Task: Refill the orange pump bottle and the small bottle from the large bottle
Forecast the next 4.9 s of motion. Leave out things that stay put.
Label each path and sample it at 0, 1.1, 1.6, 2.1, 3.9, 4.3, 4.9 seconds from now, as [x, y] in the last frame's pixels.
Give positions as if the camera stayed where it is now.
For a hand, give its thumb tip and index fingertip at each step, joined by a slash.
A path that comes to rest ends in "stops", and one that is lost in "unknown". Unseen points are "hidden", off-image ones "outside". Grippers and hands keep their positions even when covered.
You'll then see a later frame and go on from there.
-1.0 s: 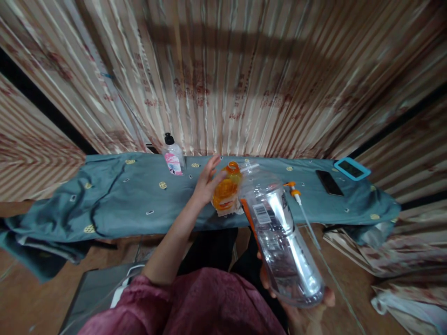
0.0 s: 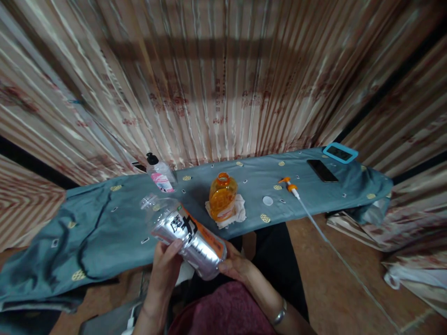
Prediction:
large clear plastic bottle: [186, 236] [168, 200] stops
orange pump head with tube: [291, 187] [291, 187] [291, 187] [291, 187] hidden [370, 231] [333, 136]
right hand: [218, 271]/[202, 242] [227, 248]/[218, 242] [221, 251]/[207, 252] unknown

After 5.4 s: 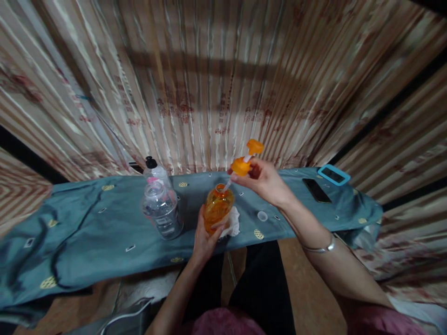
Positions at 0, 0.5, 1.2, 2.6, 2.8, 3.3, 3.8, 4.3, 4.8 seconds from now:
orange pump head with tube: [242, 166] [226, 182] [223, 181] hidden [220, 180] [219, 182] [219, 180] stops
right hand: [226, 181]/[234, 170] [215, 196]/[216, 182] [219, 196]/[214, 190] unknown

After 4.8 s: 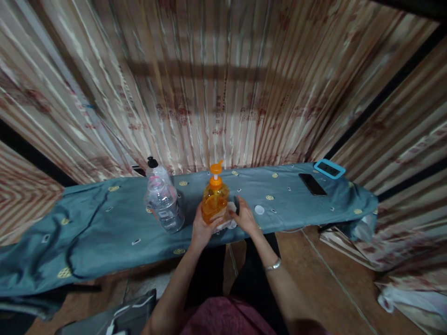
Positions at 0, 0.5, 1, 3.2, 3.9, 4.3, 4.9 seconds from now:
orange soap bottle: [215, 202] [214, 205] [215, 204] [218, 198] [225, 201] [226, 200] [232, 200]
orange pump head with tube: [216, 175] [211, 175] [221, 176] [222, 177] [229, 176] [229, 176] [236, 176]
white paper tissue: [229, 219] [231, 230] [231, 191] [223, 195] [229, 214] [236, 194] [238, 215]
left hand: [221, 217]/[206, 201] [220, 217]/[209, 206] [226, 217]/[213, 204] [225, 217]/[214, 205] [225, 227]/[216, 207] [227, 231]/[217, 210] [220, 221]/[219, 209]
right hand: [228, 208]/[232, 198] [227, 222]/[230, 226] [237, 193]/[232, 185] [213, 200]/[230, 179] [216, 214]/[222, 203] [214, 200]/[223, 190] [219, 210]/[225, 205]

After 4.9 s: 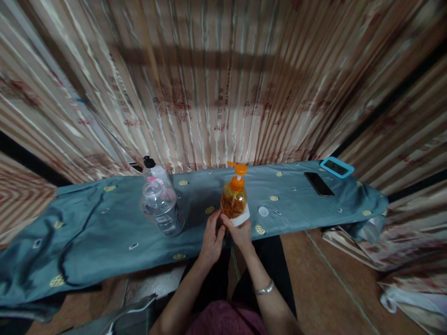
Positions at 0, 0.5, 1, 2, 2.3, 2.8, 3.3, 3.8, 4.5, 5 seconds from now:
orange soap bottle: [234, 201] [232, 200] [225, 203] [220, 197] [223, 196] [217, 196] [222, 193] [225, 193] [217, 194] [212, 195]
orange pump head with tube: [239, 176] [236, 173] [228, 178] [219, 172] [227, 170] [220, 168] [227, 166] [231, 164] [219, 164] [213, 163]
white paper tissue: [241, 218] [245, 220] [251, 197] [245, 203] [242, 210] [235, 200] [230, 201] [231, 220] [236, 206] [223, 221]
left hand: [222, 224]/[221, 211] [223, 197]/[226, 191] unknown
right hand: [221, 213]/[226, 206] [223, 217]/[225, 207] [231, 201]/[235, 176] [230, 201]/[232, 188] [228, 205]/[226, 201] [215, 206]/[233, 183] [213, 212]/[226, 193] [219, 227]/[228, 207] [230, 198]/[222, 199] [223, 202]/[217, 205]

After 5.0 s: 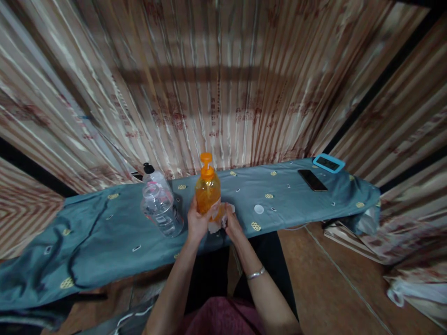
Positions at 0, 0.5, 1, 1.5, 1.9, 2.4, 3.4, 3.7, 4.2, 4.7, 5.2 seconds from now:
orange soap bottle: [207, 195] [218, 192] [235, 181] [237, 170] [238, 170] [238, 170] stops
orange pump head with tube: [207, 166] [218, 164] [244, 156] [243, 147] stops
white paper tissue: [218, 218] [219, 217] [219, 217] [223, 208] [225, 208] [224, 207] [215, 210] stops
small clear bottle with pink label: [156, 180] [156, 180] [156, 180] [156, 180] [156, 180] [156, 180] [162, 180] [180, 189] [215, 207] stops
black bottle cap: [148, 168] [148, 168] [148, 168] [148, 168] [148, 168] [148, 168] [159, 164] [179, 173] [218, 192] [217, 188] [215, 190]
left hand: [217, 203]/[205, 195] [225, 204]/[214, 193] [230, 204]/[219, 188] [226, 222]/[226, 209] [222, 223]/[221, 209] [223, 232]/[215, 213] [224, 228]/[221, 214] [224, 230]/[219, 213] [222, 222]/[205, 200] [224, 218]/[215, 205] unknown
right hand: [220, 202]/[215, 206] [211, 214]/[220, 194] [229, 189]/[236, 185] [231, 177]/[238, 173] [233, 178]/[240, 173] [233, 182]/[246, 172] [161, 179]/[166, 179] unknown

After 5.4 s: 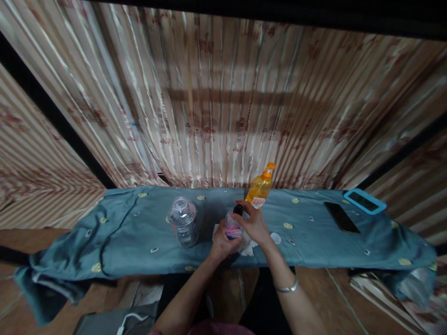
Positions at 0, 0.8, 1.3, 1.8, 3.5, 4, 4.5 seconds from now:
large clear plastic bottle: [184, 221] [184, 221] [184, 221] [184, 221] [184, 221] [186, 229] [187, 239]
black bottle cap: [238, 210] [238, 210] [237, 210] [238, 210] [261, 230] stops
left hand: [239, 237]/[232, 224] [240, 237]/[232, 225] [240, 238]/[232, 224] [240, 238]/[232, 224] [199, 257]/[190, 243] unknown
right hand: [229, 212]/[233, 204] [230, 214]/[237, 205] [231, 212]/[234, 205] [232, 212]/[235, 206] [259, 271]/[264, 257] [234, 291]/[233, 273] [226, 298]/[225, 276]

